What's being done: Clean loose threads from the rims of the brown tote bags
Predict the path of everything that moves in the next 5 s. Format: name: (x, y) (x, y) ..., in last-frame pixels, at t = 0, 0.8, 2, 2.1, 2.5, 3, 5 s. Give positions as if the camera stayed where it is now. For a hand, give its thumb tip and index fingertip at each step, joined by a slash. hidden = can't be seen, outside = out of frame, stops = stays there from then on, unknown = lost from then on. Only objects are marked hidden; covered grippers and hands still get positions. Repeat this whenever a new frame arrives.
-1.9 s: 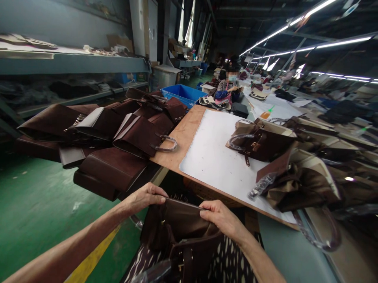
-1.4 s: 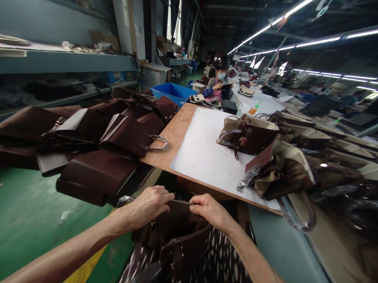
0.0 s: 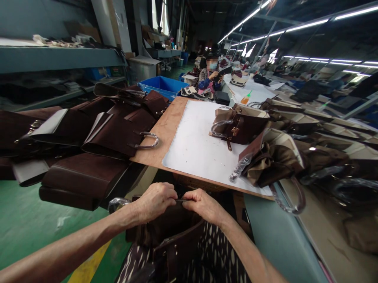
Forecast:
brown tote bag: (170, 234) (164, 231) (169, 239) (168, 240) (156, 250) (145, 258) (163, 228)
left hand: (173, 201)/(174, 206) (151, 200)/(153, 202) (153, 203)/(146, 214) (153, 203)/(146, 214) (169, 212)/(167, 214) (169, 201)/(167, 209) (149, 208)/(160, 196)
right hand: (185, 206)/(185, 212) (179, 194)/(181, 203) (202, 207)/(209, 216) (201, 206)/(209, 216) (187, 201)/(190, 210) (156, 235)/(142, 216) unknown

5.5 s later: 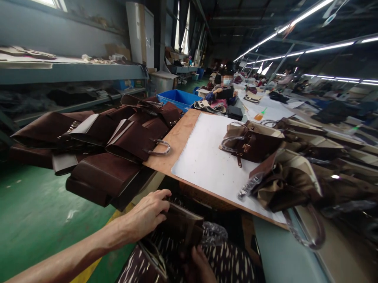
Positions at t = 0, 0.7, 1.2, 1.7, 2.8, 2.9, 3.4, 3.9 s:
brown tote bag: (172, 234) (172, 244) (173, 230) (174, 227) (173, 229) (173, 229) (173, 230) (168, 231)
left hand: (162, 218)/(165, 220) (165, 214)/(167, 219) (171, 198)/(167, 201) (170, 195)/(168, 197) (168, 193)/(168, 196) (169, 194)/(169, 196) (170, 197)/(170, 198) (153, 198)/(161, 198)
right hand: (194, 245)/(187, 242) (196, 225)/(191, 217) (194, 211)/(194, 209) (194, 203)/(192, 204) (194, 201)/(192, 207) (194, 201)/(192, 207) (182, 198)/(182, 204) (181, 197)/(182, 205)

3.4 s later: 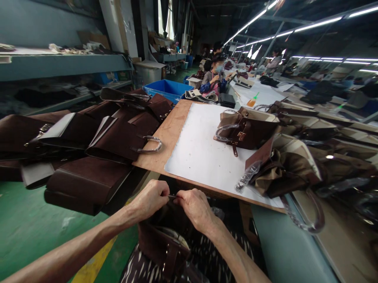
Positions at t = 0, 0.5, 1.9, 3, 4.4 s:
brown tote bag: (168, 236) (163, 239) (171, 249) (179, 249) (181, 251)
left hand: (163, 200)/(163, 201) (144, 204)/(153, 202) (161, 208)/(168, 209) (170, 205)/(167, 205) (177, 204)/(178, 207)
right hand: (177, 200)/(178, 206) (176, 199)/(178, 206) (197, 215)/(201, 228) (190, 211)/(190, 213) (185, 206)/(185, 208)

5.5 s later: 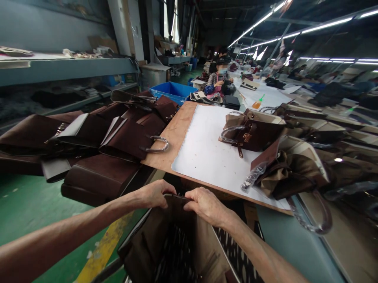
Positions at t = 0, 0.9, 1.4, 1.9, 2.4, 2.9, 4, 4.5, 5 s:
brown tote bag: (174, 244) (177, 244) (176, 243) (179, 238) (178, 237) (182, 238) (181, 236) stops
left hand: (165, 209)/(175, 204) (174, 196)/(169, 201) (176, 196)/(170, 202) (160, 219)/(167, 196) (158, 204)/(169, 197) (173, 201)/(177, 203) (181, 198)/(183, 203) stops
right hand: (187, 209)/(192, 212) (182, 202)/(183, 202) (179, 195)/(183, 202) (186, 191)/(183, 192) (198, 207)/(197, 211) (199, 209)/(204, 213) (193, 204)/(195, 208) (192, 200)/(199, 207) (190, 199)/(192, 203)

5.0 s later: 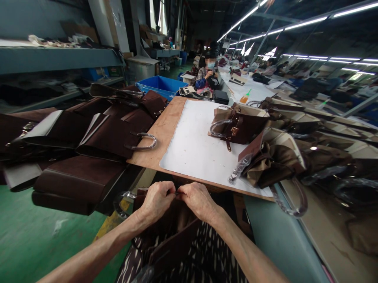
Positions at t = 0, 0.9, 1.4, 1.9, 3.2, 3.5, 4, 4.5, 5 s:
brown tote bag: (168, 232) (167, 232) (167, 232) (167, 234) (163, 230) (164, 232) (162, 233) (160, 234) (165, 237)
left hand: (170, 196)/(172, 198) (155, 196)/(163, 190) (157, 195)/(159, 198) (157, 195)/(159, 196) (148, 195)/(153, 194) (149, 195)/(152, 195) (149, 198)/(151, 197) (145, 199)/(147, 201) (151, 202)/(152, 203)
right hand: (178, 196)/(180, 200) (179, 197)/(182, 204) (178, 197)/(181, 204) (176, 196)/(178, 202) (166, 193)/(169, 200) (165, 193)/(168, 200) (155, 194)/(158, 201) (153, 197)/(155, 203) (155, 199)/(157, 207)

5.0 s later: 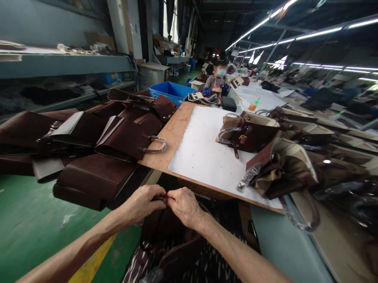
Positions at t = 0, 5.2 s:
brown tote bag: (174, 238) (100, 101)
brown tote bag: (281, 168) (172, 232)
right hand: (166, 200)/(166, 208) (208, 231)/(196, 215)

